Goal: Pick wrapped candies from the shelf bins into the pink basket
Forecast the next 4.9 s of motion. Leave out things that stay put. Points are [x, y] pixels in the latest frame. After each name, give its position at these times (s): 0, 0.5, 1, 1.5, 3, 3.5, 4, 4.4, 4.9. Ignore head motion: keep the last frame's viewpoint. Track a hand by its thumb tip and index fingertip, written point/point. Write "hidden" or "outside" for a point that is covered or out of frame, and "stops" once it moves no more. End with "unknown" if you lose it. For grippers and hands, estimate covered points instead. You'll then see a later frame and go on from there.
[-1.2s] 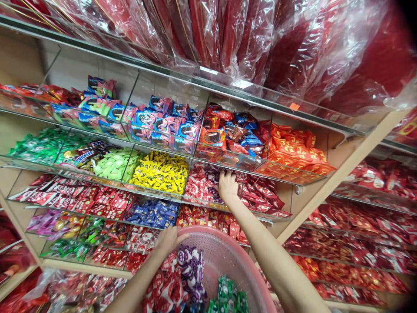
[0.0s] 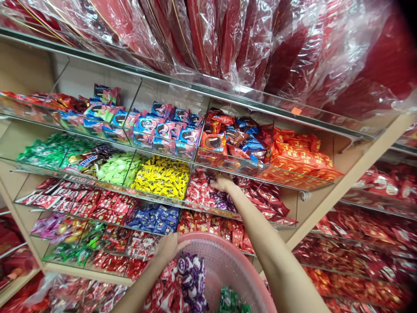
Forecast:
pink plastic basket: [207, 285] [207, 288] [206, 292] [207, 294] outside outside outside outside [202, 310]
handful of purple-and-white wrapped candies: hidden hidden [215, 186] [214, 187] [193, 260] [191, 260] [191, 259] [189, 258] hidden
right hand: [211, 184]/[213, 175] [213, 186]/[212, 174] [212, 188]/[210, 175] [213, 192]/[210, 179] [192, 271]/[190, 248] [185, 276]/[188, 250] [194, 260]/[198, 258] [198, 248]/[200, 253] [202, 246]/[203, 250]

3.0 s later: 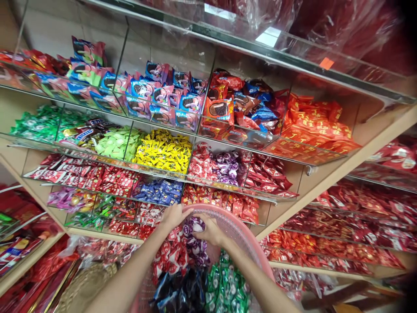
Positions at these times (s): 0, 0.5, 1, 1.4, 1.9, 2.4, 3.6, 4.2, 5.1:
pink plastic basket: [203, 270] [203, 270] [203, 270] [202, 269] [204, 263] [208, 260] [207, 255] [206, 268] [202, 275]
handful of purple-and-white wrapped candies: hidden hidden hidden hidden hidden hidden [220, 164] [211, 165] [200, 237]
right hand: [194, 235]/[192, 217] [188, 239]/[190, 219] [196, 227]/[199, 225] [200, 217]/[201, 221] [203, 215]/[204, 219] [225, 166]/[227, 155] [219, 164]/[216, 154] [204, 167]/[200, 149] [197, 243]/[197, 228]

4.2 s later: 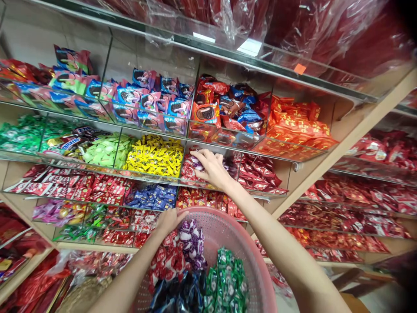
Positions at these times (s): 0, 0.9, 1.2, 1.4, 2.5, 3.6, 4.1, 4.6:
pink plastic basket: [204, 271] [200, 279] [200, 280] [200, 281] [200, 276] stops
handful of purple-and-white wrapped candies: [203, 168] [197, 240] [195, 243] [195, 243] [194, 241] hidden hidden hidden
right hand: [197, 170]/[191, 153] [193, 247]/[193, 231] [192, 254]/[193, 235] [193, 249]/[194, 234] [201, 233]/[199, 227] [207, 225]/[211, 228] [204, 223]/[210, 229] [202, 226]/[204, 228]

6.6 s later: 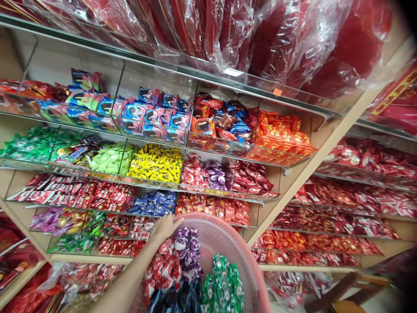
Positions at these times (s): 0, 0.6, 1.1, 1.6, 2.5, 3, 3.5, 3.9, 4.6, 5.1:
pink plastic basket: [201, 274] [192, 289] [200, 301] [189, 299] [182, 284] [180, 284] [181, 287] [181, 283] [181, 286] [180, 290]
red-and-gold candy packet: hidden hidden hidden hidden hidden hidden hidden hidden [209, 211] [188, 245]
left hand: [182, 218]/[174, 222] [177, 223]/[167, 228] [170, 235]/[157, 244] [154, 247]/[142, 260] [156, 241]/[145, 251] [154, 244]/[147, 250] [151, 247]/[147, 249] stops

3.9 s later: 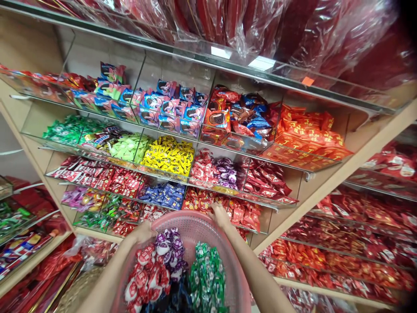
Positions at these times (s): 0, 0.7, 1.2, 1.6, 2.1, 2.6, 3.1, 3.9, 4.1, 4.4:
red-and-gold candy packet: hidden [217, 207] [193, 238] [187, 244] [187, 248] [187, 247] [188, 248] stops
red-and-gold candy packet: hidden hidden hidden hidden hidden [218, 212] [196, 233] [191, 239] stops
right hand: [209, 212]/[208, 208] [218, 202]/[216, 204] [196, 229]/[195, 233] [190, 233]/[190, 237] [214, 211]/[211, 208] [219, 206]/[216, 208] [206, 230]/[206, 237] [208, 218]/[206, 221] [212, 212]/[213, 215] [212, 212]/[212, 219]

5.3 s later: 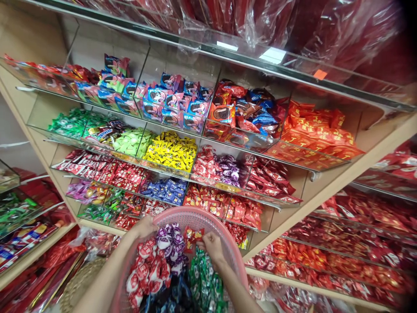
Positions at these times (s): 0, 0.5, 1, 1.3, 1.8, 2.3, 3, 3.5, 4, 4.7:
red-and-gold candy packet: [199, 237] [196, 242] [193, 244] stops
red-and-gold candy packet: hidden hidden hidden hidden hidden [220, 210] [194, 232] stops
right hand: [202, 233]/[205, 238] [200, 241]/[202, 243] [198, 244]/[201, 248] [208, 233]/[207, 240] [220, 210]/[215, 206] [219, 211]/[218, 209] [198, 225]/[199, 229] [201, 225]/[200, 226] [219, 204]/[218, 204] [214, 214]/[214, 219]

